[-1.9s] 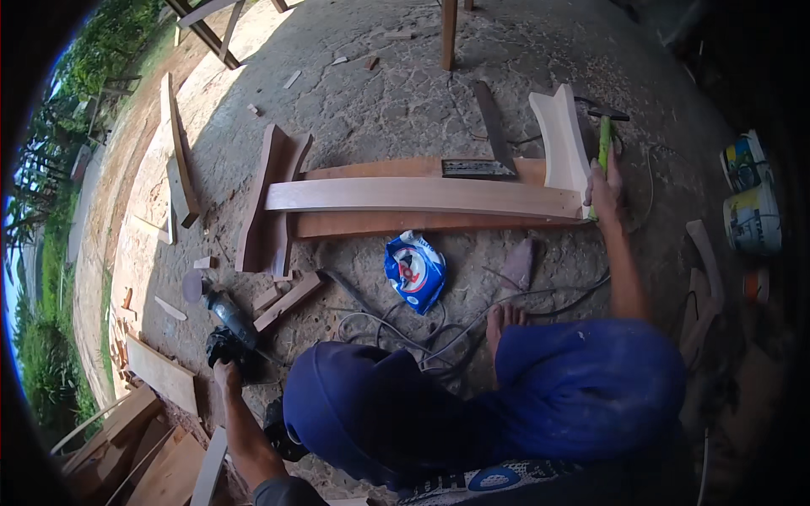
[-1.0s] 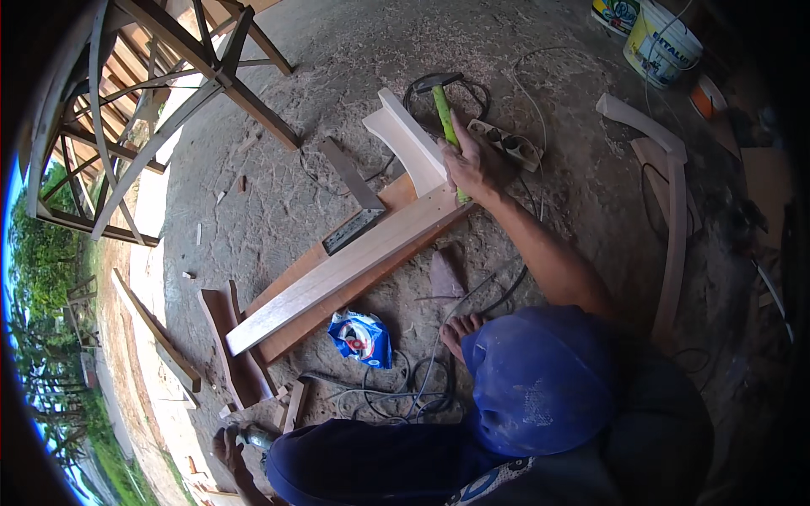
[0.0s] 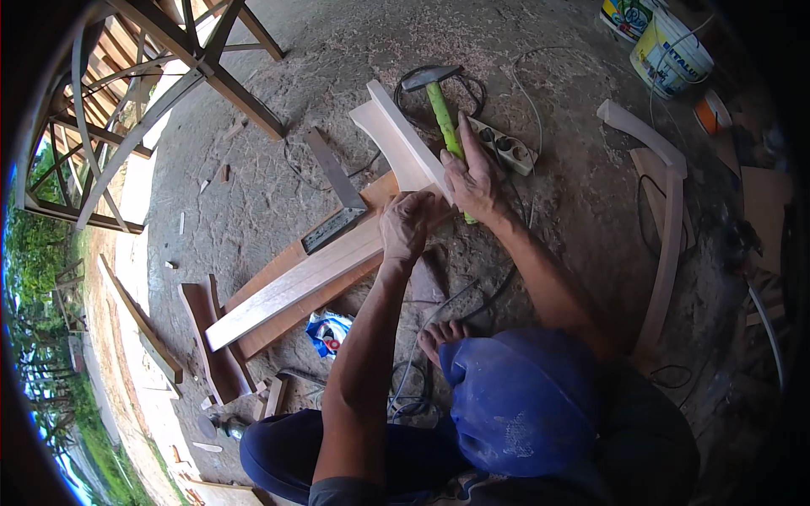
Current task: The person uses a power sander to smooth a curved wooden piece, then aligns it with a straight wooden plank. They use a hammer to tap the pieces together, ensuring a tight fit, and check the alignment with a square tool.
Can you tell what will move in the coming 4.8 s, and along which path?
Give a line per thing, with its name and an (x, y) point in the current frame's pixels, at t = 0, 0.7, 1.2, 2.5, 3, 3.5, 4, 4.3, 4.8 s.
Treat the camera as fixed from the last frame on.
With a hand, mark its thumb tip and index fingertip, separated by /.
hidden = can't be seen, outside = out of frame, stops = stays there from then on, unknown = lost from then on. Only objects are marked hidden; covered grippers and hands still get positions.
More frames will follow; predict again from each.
hammer with green handle: (445, 124) (462, 212) (475, 203) (453, 211) (459, 214) (472, 187) (568, 219) (528, 202) (458, 184)
left hand: (428, 206)/(429, 197) (431, 210)/(432, 201) (432, 212)/(432, 200) (429, 216)/(403, 187) (426, 218)/(400, 190) (415, 220)/(399, 193) unknown
right hand: (449, 155)/(460, 114) (486, 252)/(480, 211) (492, 259)/(492, 214) (500, 254)/(505, 208) (493, 238)/(481, 201) (493, 246)/(496, 207) (494, 249)/(497, 210) (483, 245)/(490, 206) (462, 232)/(471, 189)

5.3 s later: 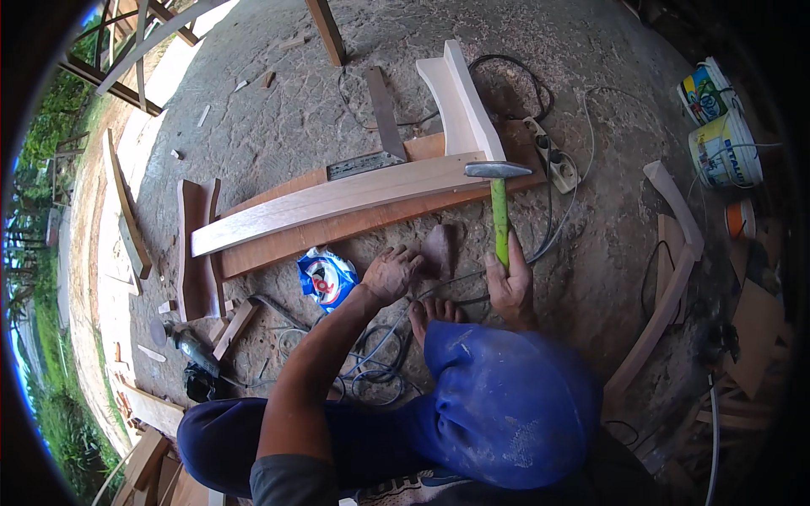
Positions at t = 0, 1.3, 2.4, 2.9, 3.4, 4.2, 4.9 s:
hammer with green handle: (500, 213) (503, 199) (493, 175) (498, 190) (497, 191) (483, 176) (496, 186)
thin metal nail: hidden (456, 182) (457, 169) (462, 172) (449, 156) stops
left hand: (414, 276)/(418, 263) (449, 193)/(448, 191) (450, 190)/(448, 191) (443, 177)/(441, 175) (436, 164)/(435, 163) (440, 164)/(438, 166) (429, 166)/(429, 161)
right hand: (490, 257)/(503, 228) (507, 248)/(518, 211) (507, 233)/(513, 189) (510, 251)/(516, 202) (508, 246)/(516, 204) (500, 226)/(503, 182) (501, 247)/(508, 203)

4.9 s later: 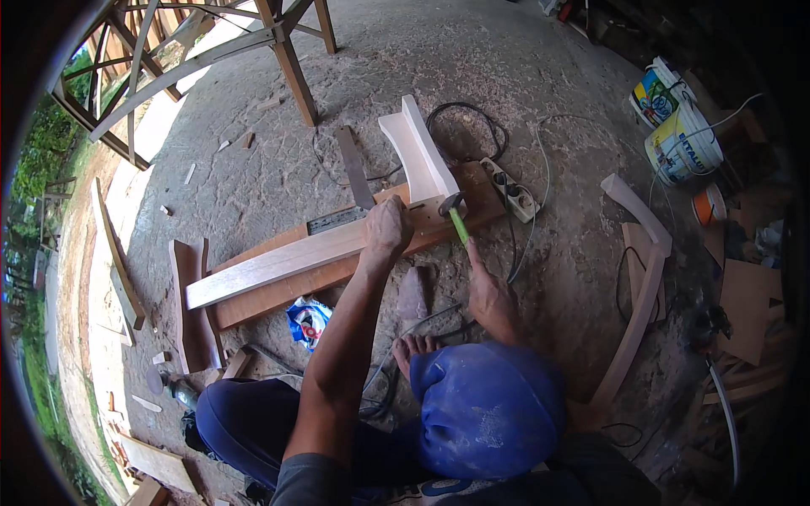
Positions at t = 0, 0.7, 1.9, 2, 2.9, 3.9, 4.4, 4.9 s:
hammer with green handle: (459, 226) (472, 228) (458, 244) (458, 242) (470, 227) (458, 205) (457, 198) (457, 227)
thin metal nail: (416, 206) (427, 207) (346, 223) (373, 215) (435, 212) (433, 210) stops
left hand: (398, 216)/(398, 211) (426, 230)/(420, 217) (331, 229)/(332, 228) (361, 225)/(362, 221) (433, 222)/(427, 226) (430, 218)/(426, 224) (430, 217)/(425, 218) (428, 217)/(421, 223)
right hand: (471, 281)/(472, 239) (478, 274)/(490, 238) (466, 287)/(471, 252) (467, 288)/(472, 251) (476, 274)/(486, 238) (473, 254)/(476, 212) (472, 253)/(474, 210) (470, 285)/(474, 242)

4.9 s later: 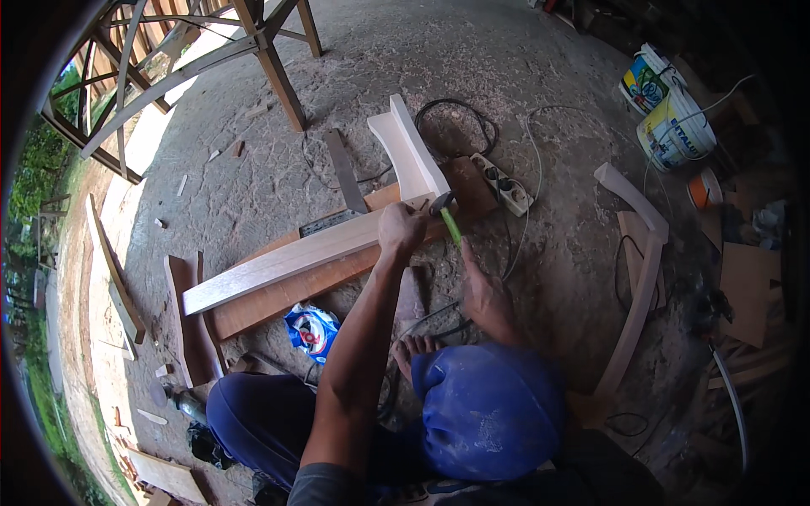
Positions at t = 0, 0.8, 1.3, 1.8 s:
hammer with green handle: (452, 225) (471, 232) (461, 222) (484, 186)
left hand: (422, 216)/(415, 222) (409, 219)/(410, 213) stops
right hand: (468, 283)/(470, 239) (477, 281)/(487, 241) (475, 274)/(478, 235) (492, 247)/(507, 199)

